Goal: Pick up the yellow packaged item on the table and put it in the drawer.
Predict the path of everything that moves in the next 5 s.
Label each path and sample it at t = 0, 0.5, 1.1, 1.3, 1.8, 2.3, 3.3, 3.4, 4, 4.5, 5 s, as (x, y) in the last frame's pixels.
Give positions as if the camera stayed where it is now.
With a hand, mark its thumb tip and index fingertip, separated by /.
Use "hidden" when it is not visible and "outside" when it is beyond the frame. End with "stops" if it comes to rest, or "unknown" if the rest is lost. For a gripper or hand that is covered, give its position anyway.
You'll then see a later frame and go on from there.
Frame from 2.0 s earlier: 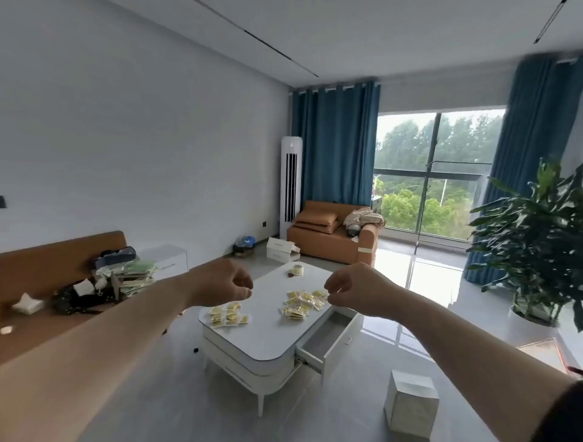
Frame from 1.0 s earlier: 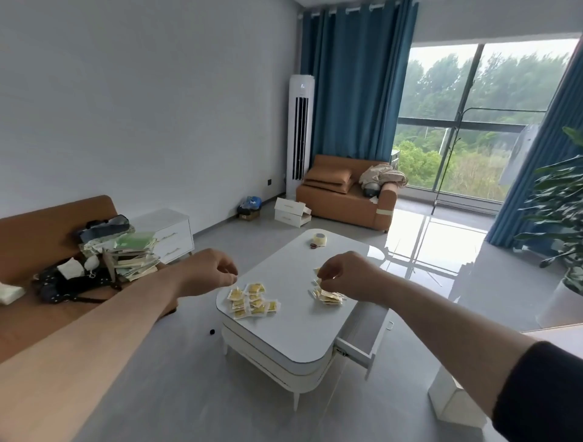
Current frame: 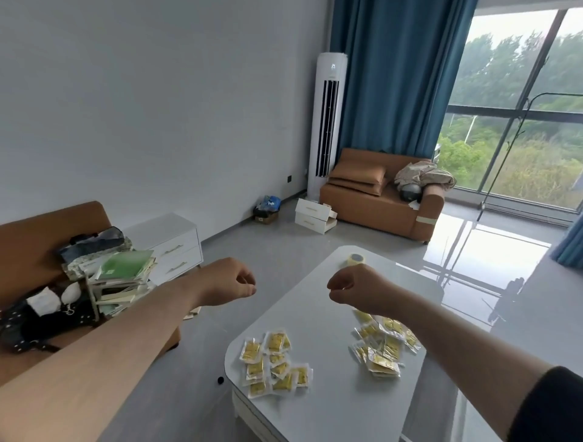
yellow patterned sachet bunch: (251, 351) (251, 351) (251, 351) (251, 351) (252, 350) (249, 354) (254, 369) (254, 368) (244, 354) (245, 336) (246, 279)
yellow patterned sachet bunch: (276, 342) (276, 342) (276, 342) (276, 342) (276, 342) (275, 345) (282, 342) (283, 341) (278, 340) (281, 325) (282, 278)
left hand: (257, 288)/(257, 284) (249, 234)/(250, 236) (252, 283)/(253, 282) (255, 306)/(256, 307) (255, 343)/(246, 342) (254, 351)/(242, 347) (261, 363)/(253, 362) (260, 363)/(255, 361) (252, 351)/(248, 347) (247, 331)/(248, 328) (243, 276)/(246, 274)
right hand: (331, 294)/(327, 288) (291, 244)/(291, 243) (289, 284)/(289, 283) (283, 308)/(283, 308) (274, 336)/(274, 335) (277, 333)/(285, 332) (276, 337)/(287, 330) (277, 336)/(287, 328) (279, 337)/(279, 324) (276, 322)/(277, 318) (277, 275)/(278, 271)

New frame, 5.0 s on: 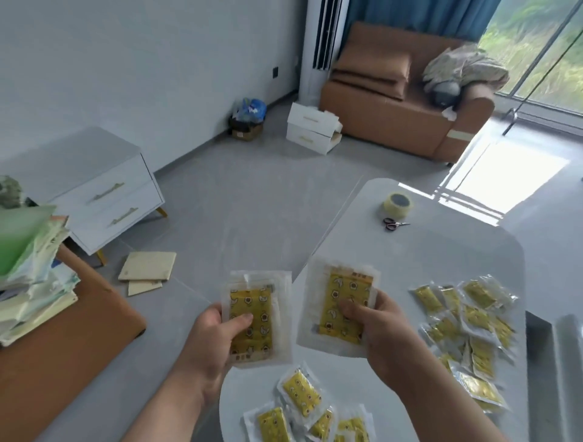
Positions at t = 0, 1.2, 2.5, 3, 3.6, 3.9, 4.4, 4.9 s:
yellow patterned sachet bunch: (255, 319) hidden hidden outside outside outside outside outside
yellow patterned sachet bunch: (343, 305) hidden hidden hidden outside outside outside outside

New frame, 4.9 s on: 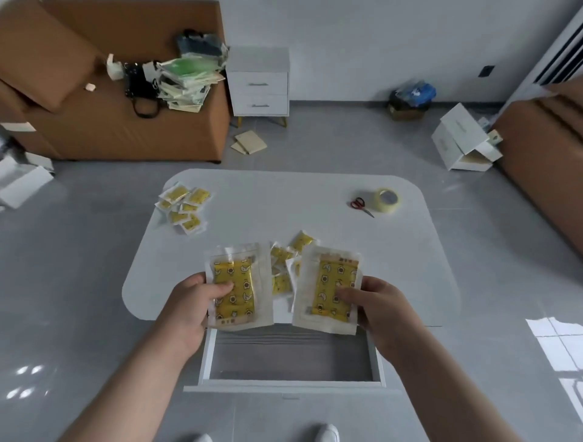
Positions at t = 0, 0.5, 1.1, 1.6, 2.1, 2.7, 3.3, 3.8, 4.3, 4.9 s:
yellow patterned sachet bunch: (238, 288) (235, 284) (234, 293) (226, 349) (232, 337) stops
yellow patterned sachet bunch: (330, 290) (275, 284) (268, 295) (260, 347) (260, 341) (259, 338) (258, 339) (253, 338) stops
left hand: (233, 287)/(234, 278) (232, 283)/(235, 279) (232, 294)/(234, 287) (229, 359)/(231, 342) (225, 334)/(226, 333) (224, 334)/(223, 315) (233, 360)/(236, 337) (220, 356)/(223, 345) (230, 350)/(228, 337) (230, 349)/(229, 337)
right hand: (336, 294)/(335, 286) (277, 286)/(277, 280) (270, 297)/(269, 288) (261, 352)/(257, 344) (264, 341)/(262, 339) (261, 335)/(268, 340) (260, 365)/(262, 337) (256, 355)/(258, 338) (254, 345)/(253, 326) (267, 323)/(265, 331)

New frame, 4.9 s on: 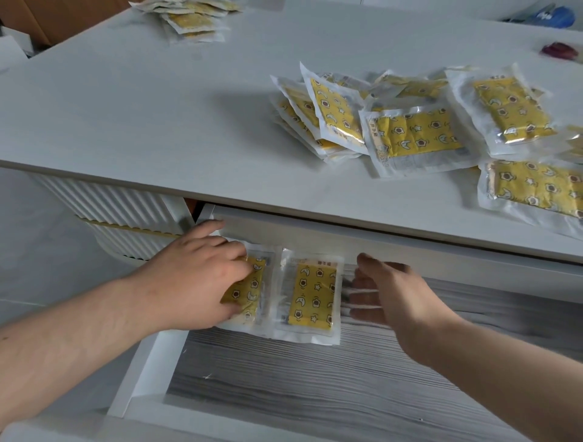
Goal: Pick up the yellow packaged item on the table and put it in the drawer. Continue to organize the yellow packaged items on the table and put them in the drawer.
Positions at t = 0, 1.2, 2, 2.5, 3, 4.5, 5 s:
yellow patterned sachet bunch: (248, 290) (245, 286) (219, 267) (219, 267) (219, 267) hidden hidden
yellow patterned sachet bunch: (311, 296) (306, 292) (300, 261) (300, 261) (300, 261) hidden hidden
left hand: (246, 312)/(244, 284) (254, 301)/(251, 277) unknown
right hand: (357, 259)/(346, 280) (311, 318)/(315, 279) unknown

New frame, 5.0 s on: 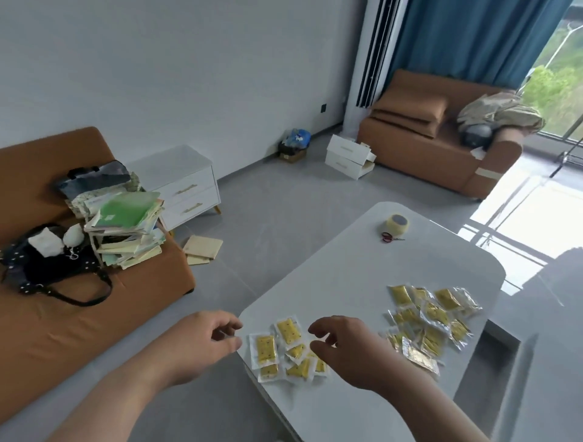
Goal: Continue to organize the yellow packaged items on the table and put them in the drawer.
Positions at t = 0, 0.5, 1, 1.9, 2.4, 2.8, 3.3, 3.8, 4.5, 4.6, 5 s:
yellow patterned sachet bunch: (265, 349) (265, 349) (266, 348) (252, 364) (249, 367) (260, 379) (260, 374) (257, 361) (260, 285) (262, 277) (278, 275)
yellow patterned sachet bunch: (289, 332) (289, 332) (289, 332) (289, 328) (293, 337) (289, 342) (288, 342) (288, 339) (307, 287) (310, 280) (324, 288)
left hand: (243, 340)/(246, 326) (257, 293)/(259, 291) (262, 327)/(254, 329) (254, 352)/(240, 353) (250, 354)/(248, 349) (258, 363)/(255, 364) (264, 366)/(257, 364) (263, 352)/(258, 348) (260, 276)/(263, 273) (260, 266)/(266, 263) (269, 272)/(281, 267)
right hand: (312, 339)/(305, 325) (310, 294)/(309, 292) (294, 327)/(295, 323) (288, 330)/(297, 326) (295, 337)/(298, 334) (291, 339)/(297, 332) (288, 343)/(297, 340) (286, 340)/(291, 338) (301, 286)/(303, 286) (305, 278)/(307, 278) (319, 285)/(325, 283)

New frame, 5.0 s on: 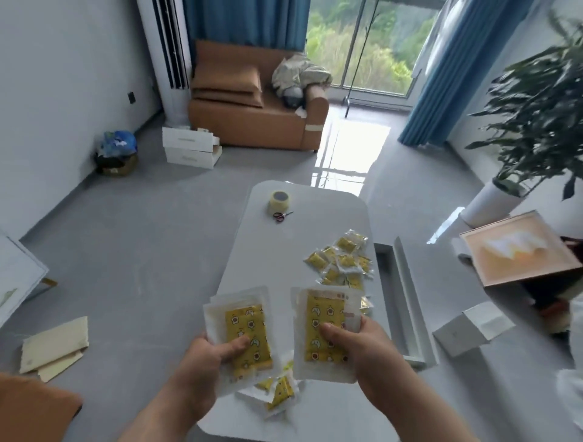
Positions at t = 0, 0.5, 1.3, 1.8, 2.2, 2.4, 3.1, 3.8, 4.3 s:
yellow patterned sachet bunch: (245, 341) (387, 402) outside outside outside outside outside (488, 187) (464, 209)
yellow patterned sachet bunch: (326, 332) (493, 431) outside outside outside outside outside (511, 172) (459, 183)
left hand: (257, 358)/(255, 336) (392, 416)/(395, 388) outside outside outside outside outside (492, 186)/(480, 185) (466, 211)/(461, 208)
right hand: (319, 332)/(319, 324) (497, 439)/(477, 408) outside outside outside outside outside (514, 172)/(508, 172) (465, 181)/(458, 183)

